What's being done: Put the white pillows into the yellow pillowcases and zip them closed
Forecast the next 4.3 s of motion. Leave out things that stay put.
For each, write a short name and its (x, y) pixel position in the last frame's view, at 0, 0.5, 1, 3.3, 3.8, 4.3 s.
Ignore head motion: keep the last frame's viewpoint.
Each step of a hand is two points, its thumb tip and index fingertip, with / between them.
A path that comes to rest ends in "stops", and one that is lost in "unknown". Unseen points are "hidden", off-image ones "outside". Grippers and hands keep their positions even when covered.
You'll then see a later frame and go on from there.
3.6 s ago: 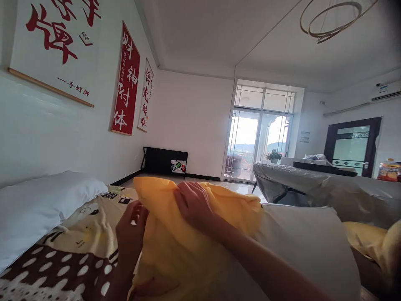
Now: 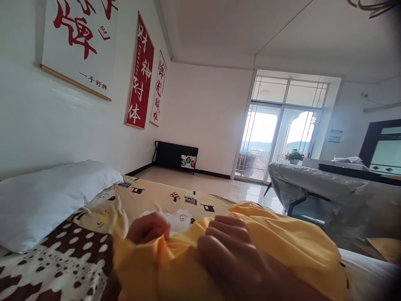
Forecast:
yellow pillowcase: (219, 255) (198, 230) (199, 227) (197, 229) (196, 236) (204, 224)
white pillow: (363, 278) (310, 260) (311, 260) (324, 290) (324, 290) (339, 298)
left hand: (153, 231)/(158, 241) (168, 207)/(170, 201) (165, 205)/(165, 203) unknown
right hand: (195, 250)/(206, 265) (211, 193)/(214, 199) (213, 189)/(216, 198) (253, 194)/(260, 193) (273, 204)/(284, 211) (280, 236)/(280, 217)

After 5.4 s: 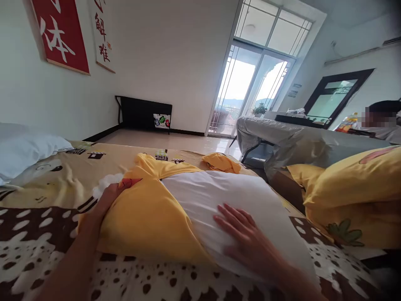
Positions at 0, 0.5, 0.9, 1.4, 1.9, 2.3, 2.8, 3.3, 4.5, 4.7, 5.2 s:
yellow pillowcase: (145, 216) (138, 211) (140, 210) (140, 212) (149, 205) (156, 201) (131, 199) (130, 202) (120, 169) (120, 173) (122, 169)
white pillow: (229, 216) (231, 211) (229, 196) (227, 190) (223, 187) (234, 194) (219, 203) (212, 216) (238, 209) (243, 210) (236, 206)
left hand: (133, 183)/(127, 190) (207, 230)/(206, 222) (229, 248)/(224, 237) (219, 230)/(221, 231) (214, 204)/(215, 204) (221, 181)/(205, 187) (192, 188)/(183, 193) (182, 188)/(176, 193) (192, 209)/(184, 214) (204, 183)/(205, 169) (197, 168)/(195, 166)
right hand: (224, 245)/(214, 219) (236, 235)/(217, 235) (216, 213)/(207, 214) (215, 207)/(213, 208) (215, 210)/(217, 211) (218, 213)/(222, 217) (210, 244)/(205, 239) (200, 182)/(203, 181) (210, 214)/(208, 194) (210, 222)/(208, 201) (215, 185)/(207, 169)

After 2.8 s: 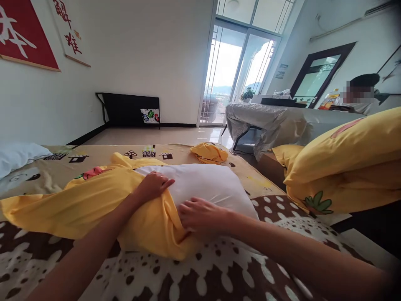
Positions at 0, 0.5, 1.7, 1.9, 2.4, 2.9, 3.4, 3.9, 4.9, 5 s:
yellow pillowcase: (107, 201) (107, 204) (79, 173) (64, 178) (84, 172) (98, 165) (109, 163) (100, 174) (77, 203) (82, 182)
white pillow: (200, 192) (198, 205) (213, 198) (216, 198) (209, 193) (208, 189) (209, 187) (211, 187) (229, 210) (217, 205)
left hand: (172, 181)/(164, 187) (163, 182)/(158, 188) (164, 202)/(160, 208) (166, 176)/(169, 161) (169, 161)/(169, 159) (187, 153)/(188, 151) (189, 163)/(189, 162) unknown
right hand: (189, 232)/(185, 227) (183, 174)/(187, 173) (183, 205)/(179, 185) (183, 212)/(179, 193) (186, 176)/(178, 161) (187, 178)/(180, 174) (178, 166)/(177, 167) (180, 167)/(179, 165) (160, 163)/(171, 163) (169, 145)/(174, 148)

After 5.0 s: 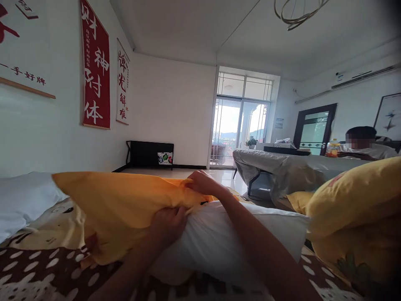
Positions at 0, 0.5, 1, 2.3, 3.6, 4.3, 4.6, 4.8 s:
yellow pillowcase: (128, 209) (149, 200) (151, 191) (158, 187) (156, 190) (143, 204) (137, 208) (138, 212)
white pillow: (222, 242) (224, 236) (217, 227) (217, 224) (216, 217) (223, 215) (231, 219) (234, 220)
left hand: (185, 217)/(184, 218) (183, 220)/(189, 212) (184, 195)/(186, 193) (167, 200)/(170, 200) (152, 211)/(158, 204) (164, 218)/(172, 214) (184, 222)/(192, 222) (195, 225)/(202, 219)
right hand: (185, 187)/(188, 189) (199, 182)/(204, 190) (203, 198)/(198, 192) (189, 204)/(189, 200) (202, 195)/(196, 195) (193, 216)/(192, 217) (180, 232)/(183, 234) (199, 219)/(197, 223)

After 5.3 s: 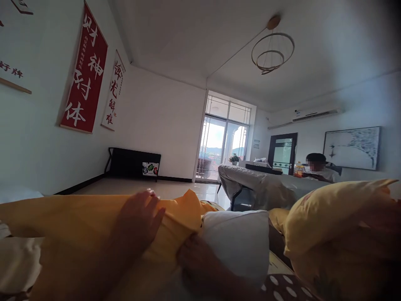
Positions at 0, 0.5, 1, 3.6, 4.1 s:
yellow pillowcase: (110, 238) (109, 252) (115, 249) (137, 237) (132, 223)
white pillow: (229, 251) (233, 271) (233, 271) hidden (206, 247)
left hand: (162, 212)/(159, 205) (154, 222)/(140, 220) (136, 225)/(118, 220) (136, 204)/(125, 204) (189, 219)/(185, 220)
right hand: (185, 273)/(180, 266) (196, 192)/(186, 190) (195, 205)/(208, 210) unknown

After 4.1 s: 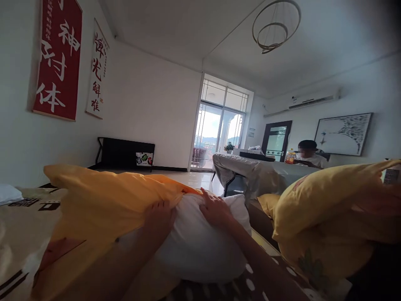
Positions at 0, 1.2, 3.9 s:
yellow pillowcase: (107, 217) (107, 222) (153, 229)
white pillow: (191, 238) (196, 242) (143, 283)
left hand: (174, 210)/(170, 211) (152, 238)/(158, 235) (110, 246)/(111, 246)
right hand: (201, 205)/(201, 190) (188, 210)/(194, 200) (208, 256)/(204, 247)

